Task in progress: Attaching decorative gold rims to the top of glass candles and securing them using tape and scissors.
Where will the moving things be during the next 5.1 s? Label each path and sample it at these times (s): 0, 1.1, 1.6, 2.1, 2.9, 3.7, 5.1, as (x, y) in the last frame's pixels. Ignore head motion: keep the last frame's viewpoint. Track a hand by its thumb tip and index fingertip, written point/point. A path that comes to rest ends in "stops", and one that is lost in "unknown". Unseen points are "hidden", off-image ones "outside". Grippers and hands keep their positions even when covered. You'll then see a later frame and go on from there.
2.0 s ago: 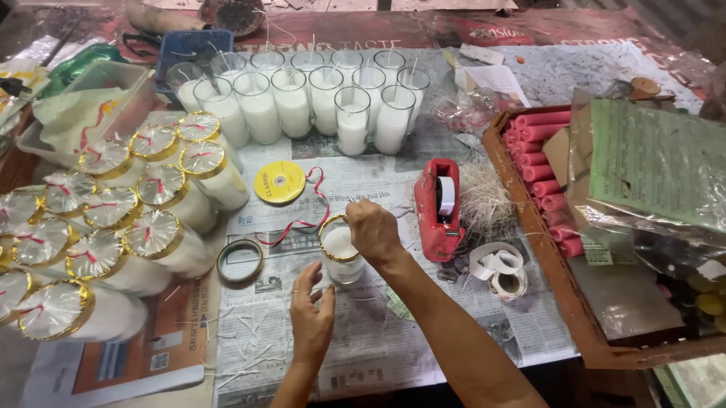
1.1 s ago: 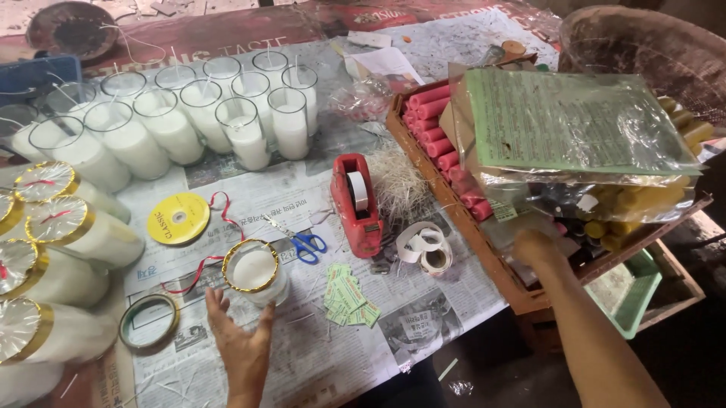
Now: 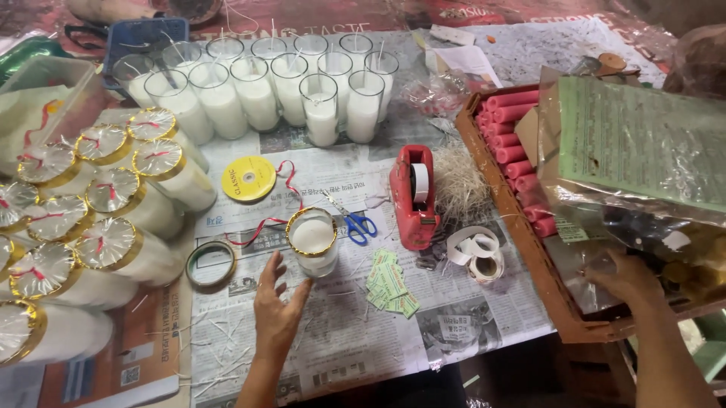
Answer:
clear plastic wrapper: (596, 275) (686, 245) (722, 240) (483, 204) (354, 233) (329, 256) (291, 285)
stack of clear plastic sheets: (590, 272) (641, 241) (600, 270) stops
left hand: (310, 282)/(278, 252) (305, 281)/(276, 246) (288, 268)/(265, 238) (392, 297)/(362, 226) (330, 242)/(352, 233) (329, 256)/(320, 265) (273, 256)/(265, 260)
right hand: (578, 272)/(604, 249) outside/(725, 257) outside (491, 186)/(532, 200) (365, 239)/(370, 218) (328, 278)/(338, 258) (307, 331)/(326, 312)

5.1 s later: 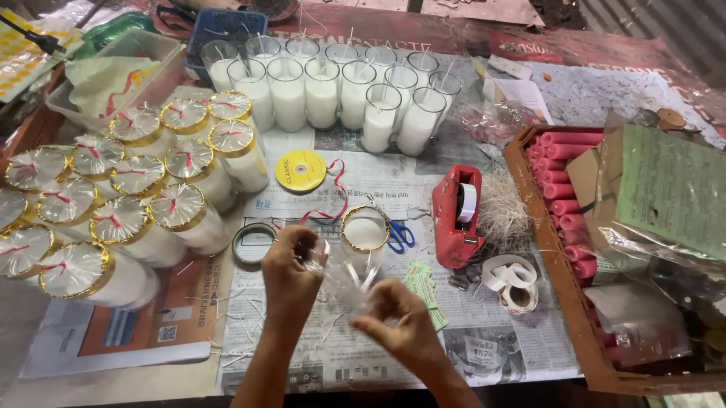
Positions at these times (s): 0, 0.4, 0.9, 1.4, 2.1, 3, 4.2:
gold-rimmed white glass candle: (364, 236) (364, 236) (364, 236) (364, 236) (364, 240) (383, 215) (365, 231)
clear plastic wrapper: (344, 275) (357, 277) (331, 292) (331, 280) (313, 282) (343, 255) (338, 246)
left hand: (330, 245)/(324, 247) (343, 294)/(348, 294) (312, 270)/(310, 271) (283, 286)/(307, 264) (278, 292)/(288, 267) (332, 264)/(329, 233) (336, 230)/(334, 214)
right hand: (352, 322)/(372, 307) (371, 285)/(373, 289) (350, 320)/(360, 325) (366, 286)/(362, 249) (364, 211)/(369, 210) (390, 229)/(436, 178) (350, 245)/(376, 200)

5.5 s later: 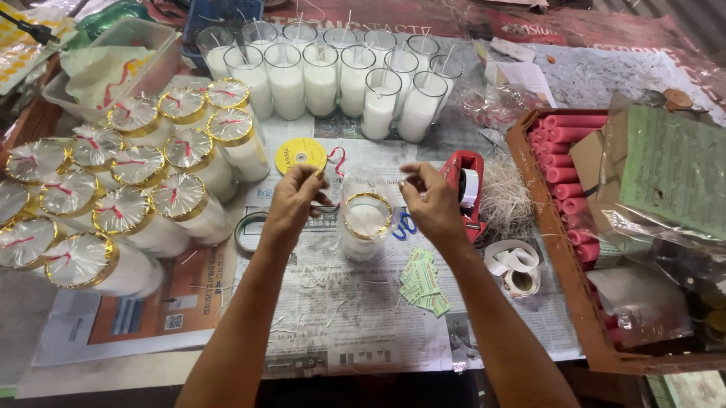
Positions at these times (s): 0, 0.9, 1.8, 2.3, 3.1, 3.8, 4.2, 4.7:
gold-rimmed white glass candle: (365, 224) (365, 224) (366, 229) (344, 231) (360, 250) stops
clear plastic wrapper: (361, 210) (373, 211) (368, 225) (339, 227) (341, 249) (335, 251) (349, 250) (358, 250)
left hand: (321, 177)/(326, 174) (356, 231)/(353, 228) (367, 182)/(364, 189) (301, 172)/(308, 191) (286, 278)/(285, 263) (267, 235)/(251, 234) (333, 258)/(327, 221) (341, 257)/(339, 243)
right hand: (400, 188)/(396, 171) (398, 175)/(403, 176) (401, 271)/(405, 255) (410, 243)/(409, 242) (419, 241)/(421, 242) (427, 240)/(427, 240) (427, 238)/(427, 238) (394, 263)/(389, 231)

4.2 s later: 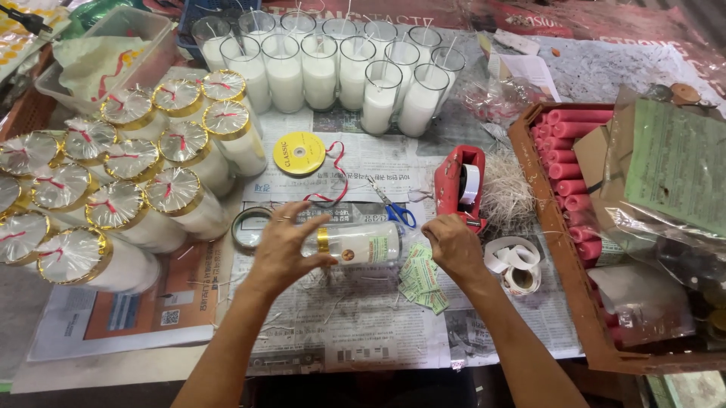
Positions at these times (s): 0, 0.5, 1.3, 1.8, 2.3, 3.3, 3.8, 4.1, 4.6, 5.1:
left hand: (330, 253)/(323, 215) (338, 252)/(336, 237) (333, 243)/(328, 248) (333, 247)/(330, 241) (330, 248)/(322, 248) (330, 248)/(340, 237) (321, 256)/(335, 226) stops
right hand: (425, 232)/(425, 233) (391, 258)/(387, 225) (395, 251)/(399, 226) (393, 241)/(393, 238) (396, 241)/(401, 241) (438, 227)/(434, 231) (477, 219)/(476, 217) (475, 216)/(474, 216) (419, 240)/(419, 238) (373, 217)/(382, 205)

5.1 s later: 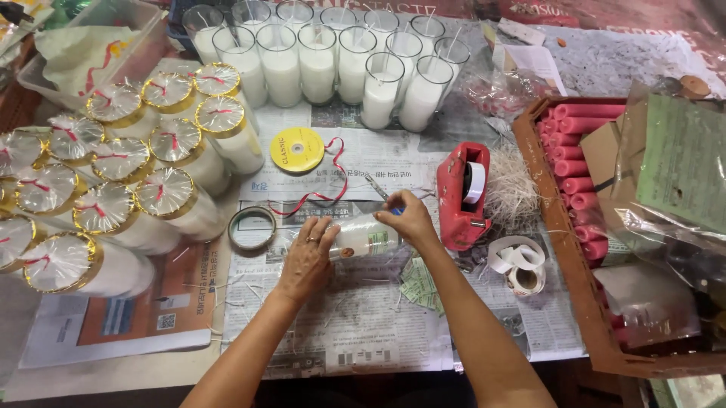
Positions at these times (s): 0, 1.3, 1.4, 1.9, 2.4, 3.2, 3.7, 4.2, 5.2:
gold-rimmed white glass candle: (361, 237) (362, 236) (362, 236) (347, 237) (353, 240) (390, 220) (374, 223) (370, 233) (374, 225)
clear plastic wrapper: (354, 238) (355, 236) (355, 237) (339, 237) (344, 240) (388, 223) (371, 228) (370, 235) (374, 230)
left hand: (323, 259)/(337, 227) (327, 263)/(337, 227) (326, 261)/(336, 226) (324, 266)/(328, 224) (325, 262)/(320, 218) (394, 228)/(379, 200) (355, 238)/(350, 195) (373, 203)/(379, 196) (381, 220)/(377, 206)
right hand: (376, 218)/(385, 205) (475, 242)/(474, 244) (461, 246)/(463, 248) (342, 240)/(342, 232) (332, 217)/(342, 211) (371, 240)/(377, 235) (361, 251)/(391, 205) (369, 227)/(370, 220) (480, 213)/(478, 212)

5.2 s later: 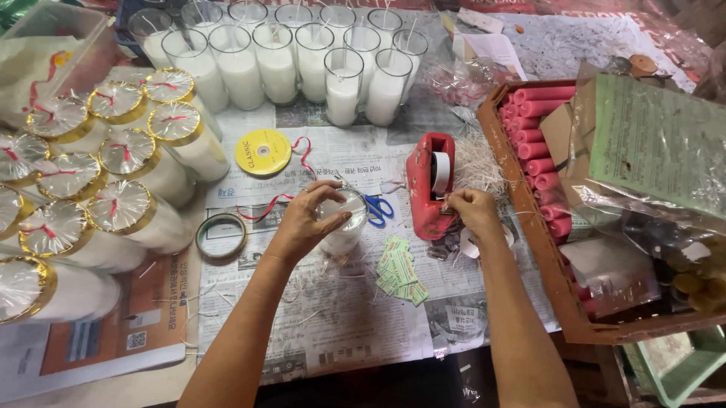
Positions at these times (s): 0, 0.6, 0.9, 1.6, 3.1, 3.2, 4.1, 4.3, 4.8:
clear plastic wrapper: (341, 227) (343, 227) (342, 232) (346, 225) (344, 230) (336, 235) (335, 217) (337, 219) (352, 204)
left hand: (348, 216)/(343, 203) (348, 211)/(343, 206) (341, 207)/(340, 206) (341, 206)/(339, 209) (322, 224)/(311, 210) (319, 250)/(330, 250) (359, 250)/(322, 191) (354, 226)/(338, 187) (344, 194)/(347, 191)
right hand: (448, 201)/(447, 201) (395, 227)/(400, 227) (350, 217)/(356, 213) (457, 191)/(459, 193) (334, 193)/(327, 190) (345, 190)/(333, 193) (363, 159)/(347, 148) (354, 226)/(369, 160) (317, 216)/(332, 191)

